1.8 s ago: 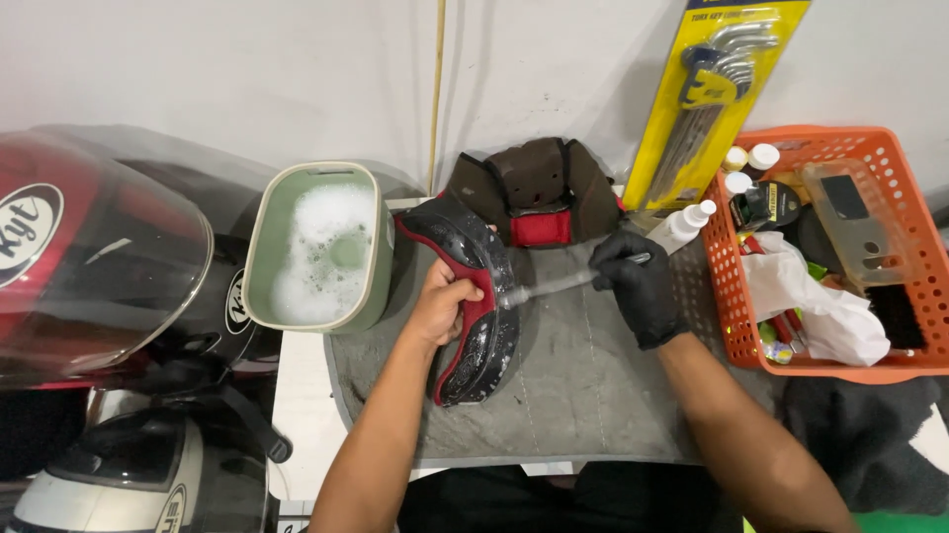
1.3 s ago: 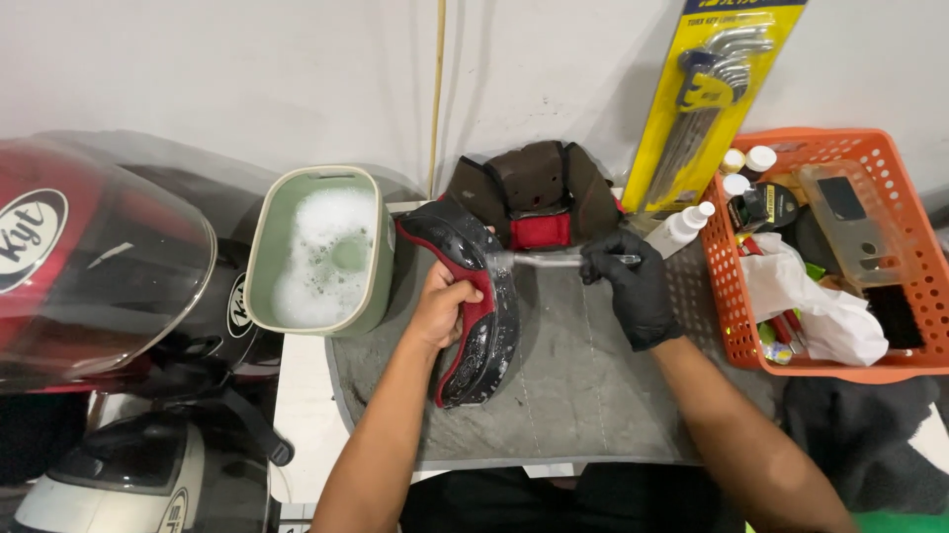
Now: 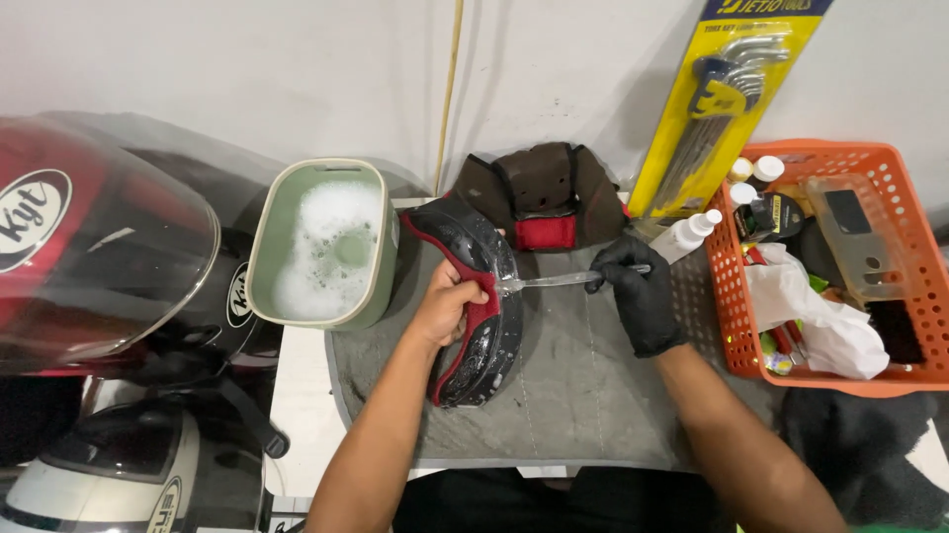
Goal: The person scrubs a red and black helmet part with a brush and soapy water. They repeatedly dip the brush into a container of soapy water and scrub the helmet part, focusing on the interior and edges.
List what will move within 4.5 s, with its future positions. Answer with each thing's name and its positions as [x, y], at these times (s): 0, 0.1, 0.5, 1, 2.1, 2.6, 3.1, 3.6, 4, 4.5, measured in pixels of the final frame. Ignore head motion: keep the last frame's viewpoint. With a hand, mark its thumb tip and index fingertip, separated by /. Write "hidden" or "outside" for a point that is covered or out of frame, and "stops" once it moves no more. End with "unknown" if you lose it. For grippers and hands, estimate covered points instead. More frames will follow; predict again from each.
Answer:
clear gray toothbrush: [571, 278] [569, 260] [572, 271] [567, 282] [569, 263] [570, 276] [571, 288] [566, 264] [568, 283] [577, 298]

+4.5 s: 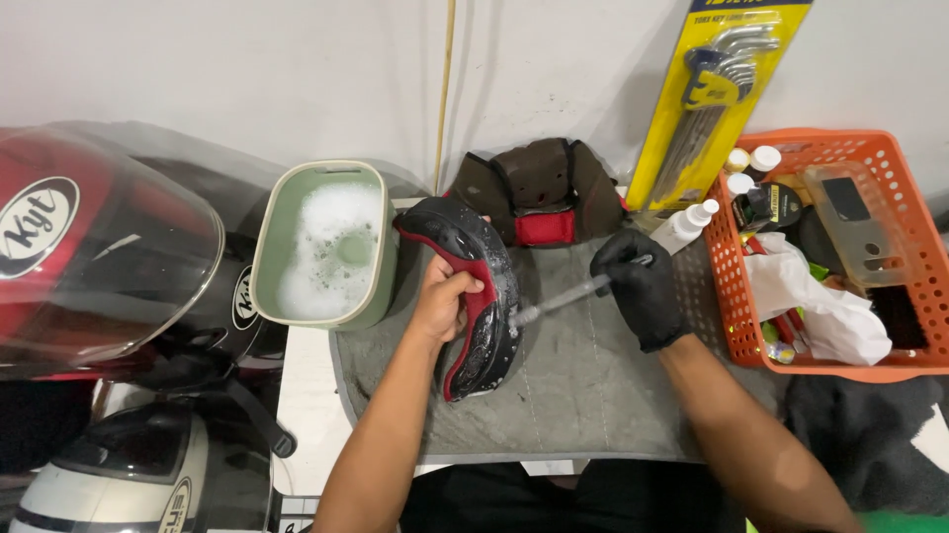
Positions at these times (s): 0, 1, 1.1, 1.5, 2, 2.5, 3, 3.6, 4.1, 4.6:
red and black curved helmet neck pad: [486, 292] [486, 292] [486, 290] [485, 290] [487, 290] [486, 288] [485, 282] [477, 270] [472, 270] [468, 271]
clear gray toothbrush: [577, 292] [575, 276] [574, 295] [578, 312] [582, 278] [580, 252] [571, 248] [564, 290] [561, 307] [571, 288]
left hand: [483, 283]/[476, 249] [481, 287]/[474, 254] [478, 286]/[472, 254] [480, 284]/[471, 253] [481, 289]/[476, 258] [479, 283]/[475, 259] [487, 287]/[474, 258] [474, 265]/[465, 235] [465, 267]/[462, 239] [460, 270]/[460, 244]
right hand: [605, 266]/[602, 259] [604, 260]/[605, 259] [599, 272]/[600, 271] [595, 285]/[598, 281] [615, 261]/[618, 259] [616, 243]/[618, 240] [608, 250]/[596, 244] [587, 277]/[582, 274] [590, 289]/[578, 288] [609, 272]/[596, 270]

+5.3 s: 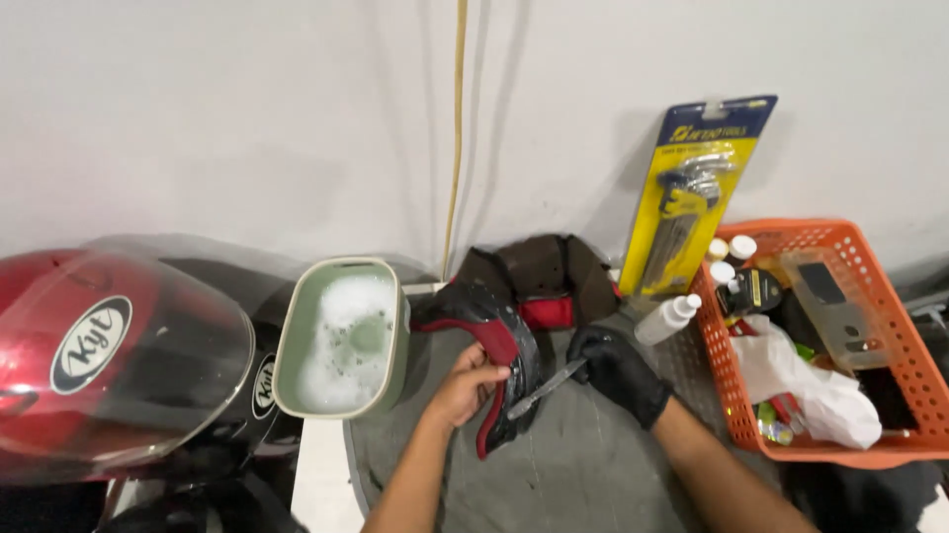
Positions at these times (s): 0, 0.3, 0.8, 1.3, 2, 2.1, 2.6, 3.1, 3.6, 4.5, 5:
red and black curved helmet neck pad: [506, 343] [506, 343] [512, 342] [520, 344] [513, 338] [515, 336] [499, 296] [476, 267] [478, 273] [482, 277] [482, 269]
clear gray toothbrush: [553, 383] [560, 372] [544, 361] [575, 372] [614, 385] [605, 387] [589, 326] [566, 338] [596, 349] [602, 337] [595, 313]
left hand: [505, 373]/[506, 344] [508, 374]/[512, 345] [516, 373]/[507, 359] [519, 350]/[522, 353] [509, 359]/[513, 330] [512, 360]/[516, 330] [493, 321]/[491, 291] [479, 297]/[474, 263] [485, 302]/[475, 285] [479, 316]/[471, 292] [478, 305]/[472, 260]
right hand: [582, 349]/[573, 355] [588, 347]/[576, 352] [586, 364]/[569, 355] [350, 348]/[349, 341] [663, 376]/[652, 376] [657, 382]/[647, 380] [637, 322]/[624, 307] [599, 328]/[590, 325] [656, 351]/[634, 340] [661, 323]/[640, 311] [624, 287]/[617, 290]

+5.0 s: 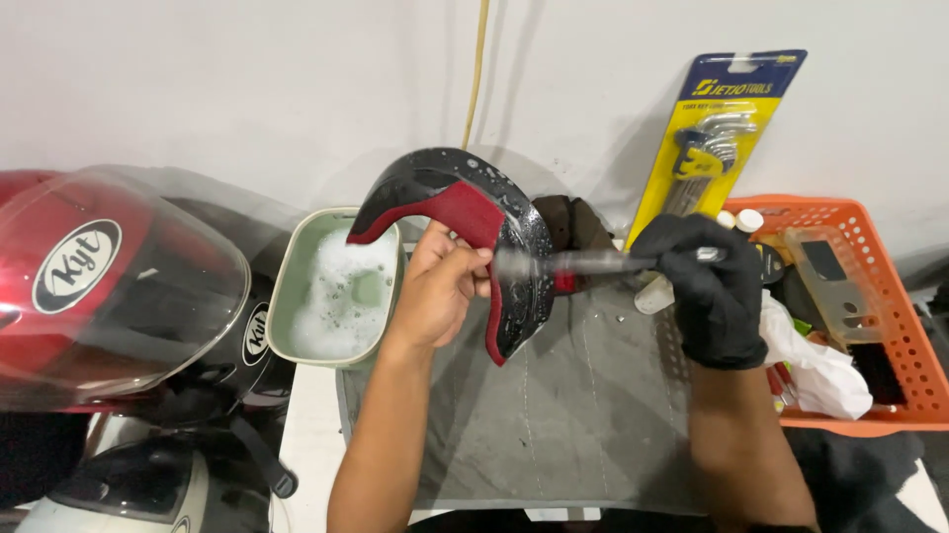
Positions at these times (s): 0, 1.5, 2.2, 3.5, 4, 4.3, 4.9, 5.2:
red and black curved helmet neck pad: [491, 219] [455, 213] [443, 228] [483, 228] [491, 231] [503, 229] [508, 226] [510, 234]
clear gray toothbrush: [608, 262] [602, 279] [583, 294] [620, 284] [614, 240] [635, 265] [643, 276] [639, 254]
left hand: [485, 256]/[481, 210] [439, 232]/[427, 212] [415, 231]/[409, 217] [466, 246]/[462, 219] [483, 243]/[491, 228] [508, 270]/[515, 256] [506, 289]/[521, 271] [508, 291]/[511, 252]
right hand: [641, 235]/[632, 240] [621, 286]/[621, 274] [629, 289]/[612, 276] [688, 264]/[663, 262] [695, 229]/[666, 223] [703, 241]/[678, 239] stops

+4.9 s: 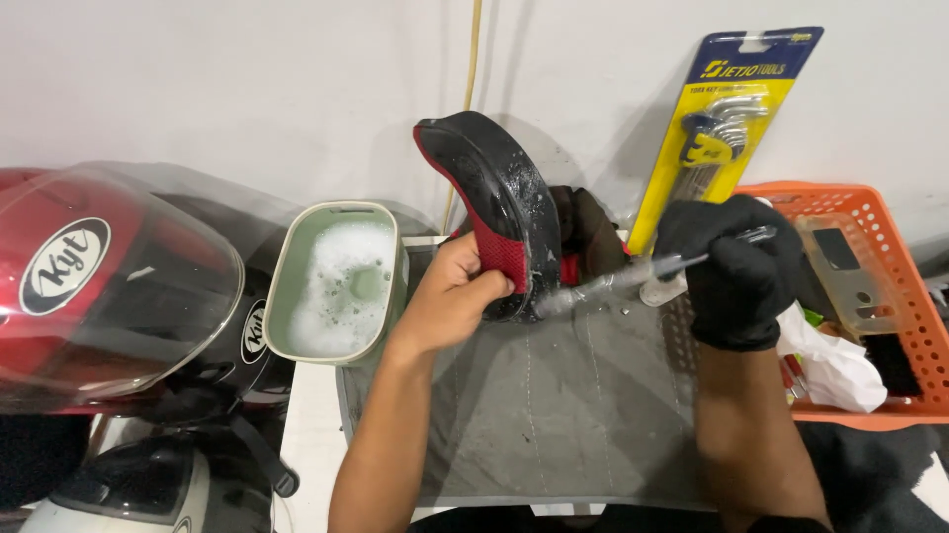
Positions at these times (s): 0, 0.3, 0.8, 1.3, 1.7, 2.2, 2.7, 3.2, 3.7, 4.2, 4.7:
red and black curved helmet neck pad: [512, 219] [513, 227] [507, 217] [502, 218] [501, 217] [512, 223] [512, 227] [510, 226] [525, 235] [532, 235] [536, 234]
clear gray toothbrush: [652, 269] [648, 247] [652, 246] [646, 257] [646, 252] [655, 255] [655, 252] [641, 260] [653, 273] [632, 256] [634, 262]
left hand: [509, 284]/[525, 266] [511, 286]/[515, 246] [514, 281]/[519, 241] [514, 268]/[515, 250] [509, 298]/[518, 282] [506, 304]/[516, 293] [503, 301]/[490, 293] [500, 305]/[485, 291] [521, 330]/[544, 286] [522, 330]/[555, 291] [523, 323]/[553, 292]
right hand: [714, 234]/[694, 231] [713, 237]/[693, 234] [724, 234]/[699, 231] [719, 235]/[696, 242] [730, 231]/[701, 230] [742, 232]/[711, 228] [748, 242]/[714, 236] [724, 245]/[687, 242] [728, 220]/[706, 220] [682, 228]/[678, 245] [700, 232]/[680, 228]

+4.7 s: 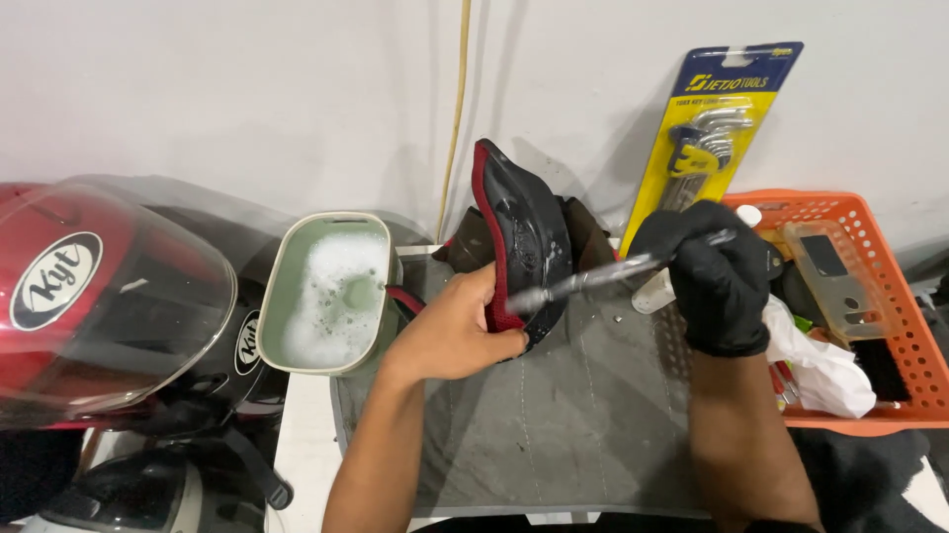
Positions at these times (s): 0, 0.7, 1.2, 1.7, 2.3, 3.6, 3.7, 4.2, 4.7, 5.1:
red and black curved helmet neck pad: [523, 244] [177, 266] [110, 283] [163, 264] [420, 219] [475, 237] [474, 238] [480, 248] [472, 239] [479, 242]
clear gray toothbrush: [620, 271] hidden hidden hidden [619, 172] [558, 286] [562, 238] [567, 282] [552, 302] [553, 305]
left hand: [512, 332]/[541, 302] [287, 357]/[259, 315] [215, 369]/[207, 334] [257, 346]/[246, 316] [439, 299]/[441, 252] [474, 332]/[494, 246] [470, 333]/[487, 264] [466, 344]/[489, 266] [463, 339]/[489, 245] [465, 342]/[492, 274]
right hand: [683, 241]/[664, 238] [372, 321]/[377, 304] [336, 317]/[337, 295] [415, 306]/[386, 277] [694, 205]/[687, 189] [607, 265]/[598, 267] [629, 242]/[613, 231] [617, 278]/[614, 266] [597, 279]/[602, 283] [594, 290]/[589, 294]

